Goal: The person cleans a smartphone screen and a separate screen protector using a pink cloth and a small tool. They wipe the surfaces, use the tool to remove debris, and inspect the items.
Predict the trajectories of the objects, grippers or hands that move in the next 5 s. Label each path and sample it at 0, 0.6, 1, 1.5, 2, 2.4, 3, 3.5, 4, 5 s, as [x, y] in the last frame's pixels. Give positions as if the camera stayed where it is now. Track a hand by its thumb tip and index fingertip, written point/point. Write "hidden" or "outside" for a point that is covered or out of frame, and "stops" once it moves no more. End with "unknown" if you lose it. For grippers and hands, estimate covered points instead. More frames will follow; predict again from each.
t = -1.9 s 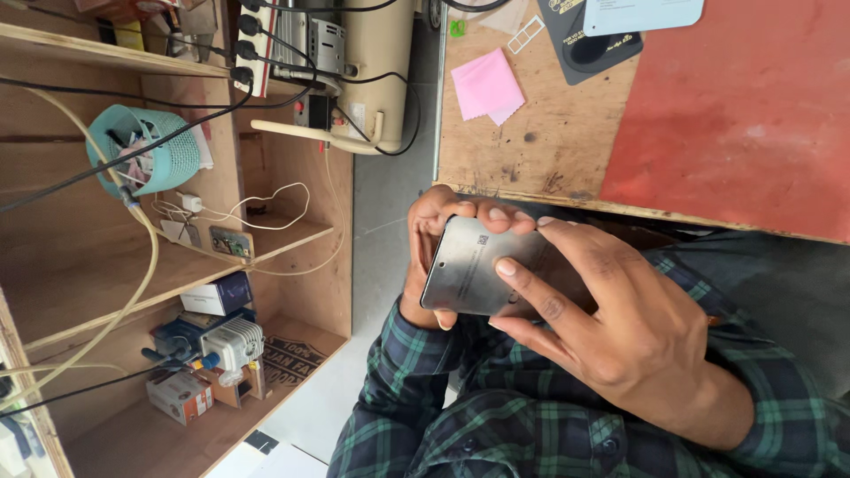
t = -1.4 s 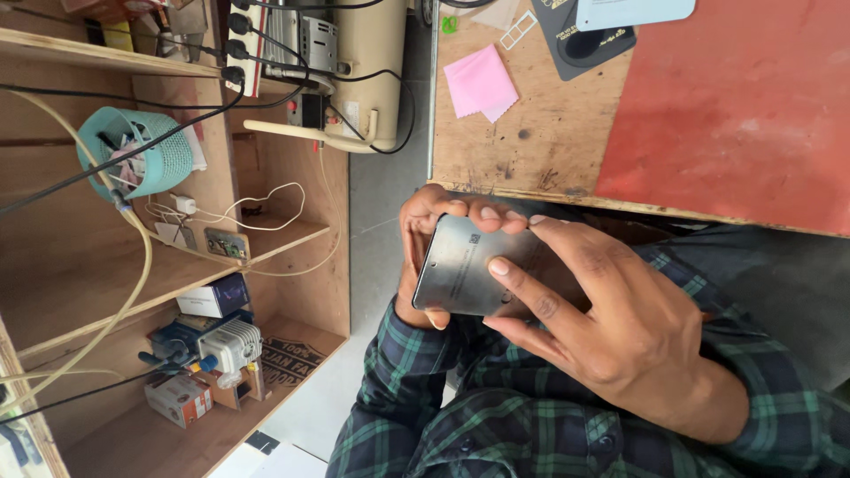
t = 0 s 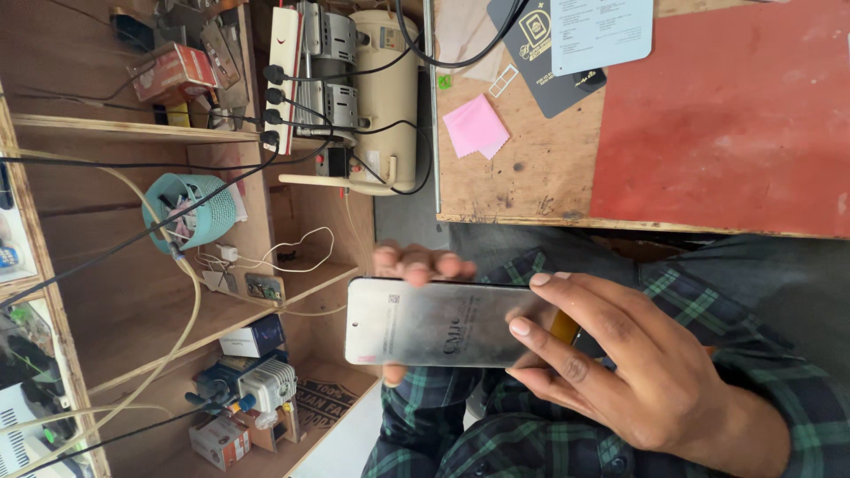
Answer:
smartphone display panel: [454, 323] [455, 302] [449, 294] [438, 286] [435, 280] [434, 277] [436, 277] [436, 280] [430, 293] [422, 307]
left hand: [401, 385]/[387, 265] [442, 363]/[453, 250] [429, 357]/[457, 237] [416, 343]/[453, 232] [413, 337]/[453, 232] [410, 336]/[451, 226] [412, 335]/[456, 227] [412, 340]/[458, 240] [408, 354]/[451, 251] [405, 374]/[433, 266]
right hand: [519, 361]/[520, 313] [512, 345]/[513, 295] [511, 355]/[503, 309] [501, 360]/[493, 320] [500, 360]/[492, 318] [499, 356]/[492, 314] [503, 356]/[494, 310] [506, 358]/[497, 313] [504, 365]/[496, 323] [505, 379]/[497, 335]

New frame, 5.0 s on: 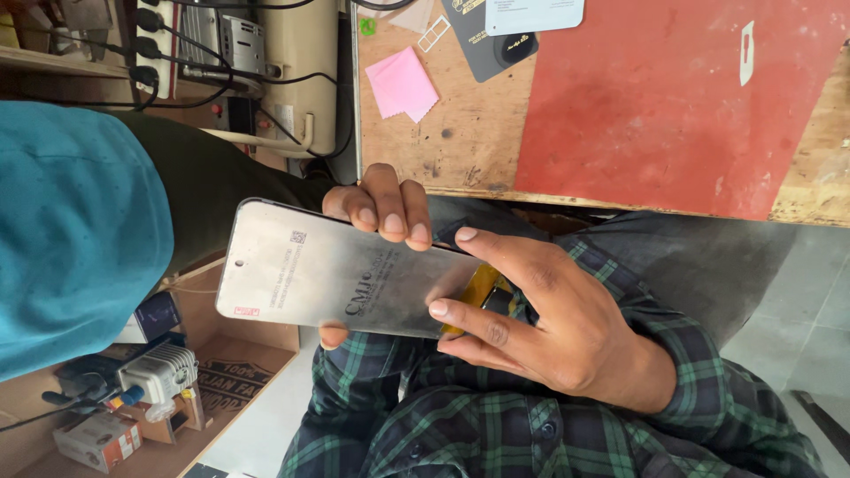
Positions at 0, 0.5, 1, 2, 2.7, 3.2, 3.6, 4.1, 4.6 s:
smartphone display panel: [353, 272] [357, 281] [360, 269] [398, 268] [402, 238] [490, 135] [528, 125] [528, 115] [537, 102]
left hand: [333, 350]/[366, 223] [339, 345]/[367, 225] [336, 347]/[373, 222] [373, 315]/[440, 222] [381, 303]/[426, 167] [491, 165]/[457, 124] [481, 190]/[459, 126] [522, 205]/[518, 137] [513, 260]/[512, 200]
right hand: [444, 347]/[438, 302] [450, 350]/[444, 303] [457, 346]/[447, 290] [422, 347]/[422, 277] [464, 329]/[465, 264] [527, 186]/[495, 160] [589, 168]/[528, 156] [589, 159]/[540, 140] [600, 144]/[541, 133]

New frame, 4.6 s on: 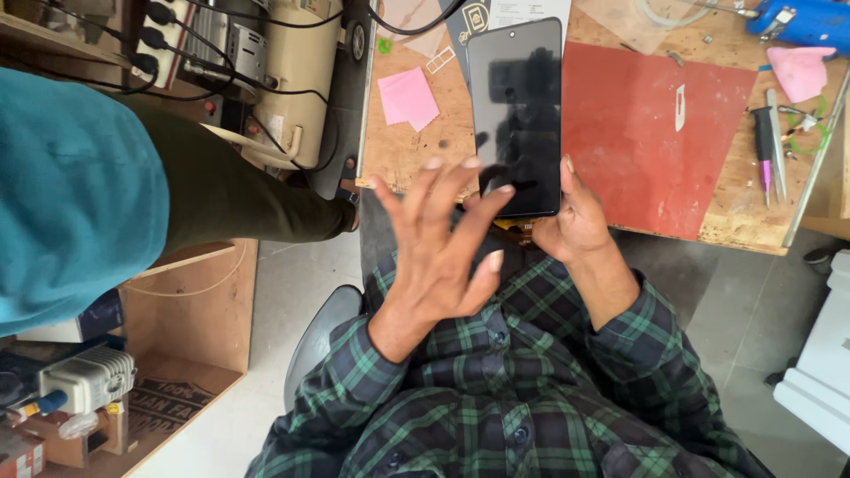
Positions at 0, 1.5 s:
smartphone display panel: [518, 119] [401, 133]
left hand: [495, 250]/[496, 196] [334, 169]/[346, 141]
right hand: [570, 158]/[520, 147] [464, 159]/[389, 147]

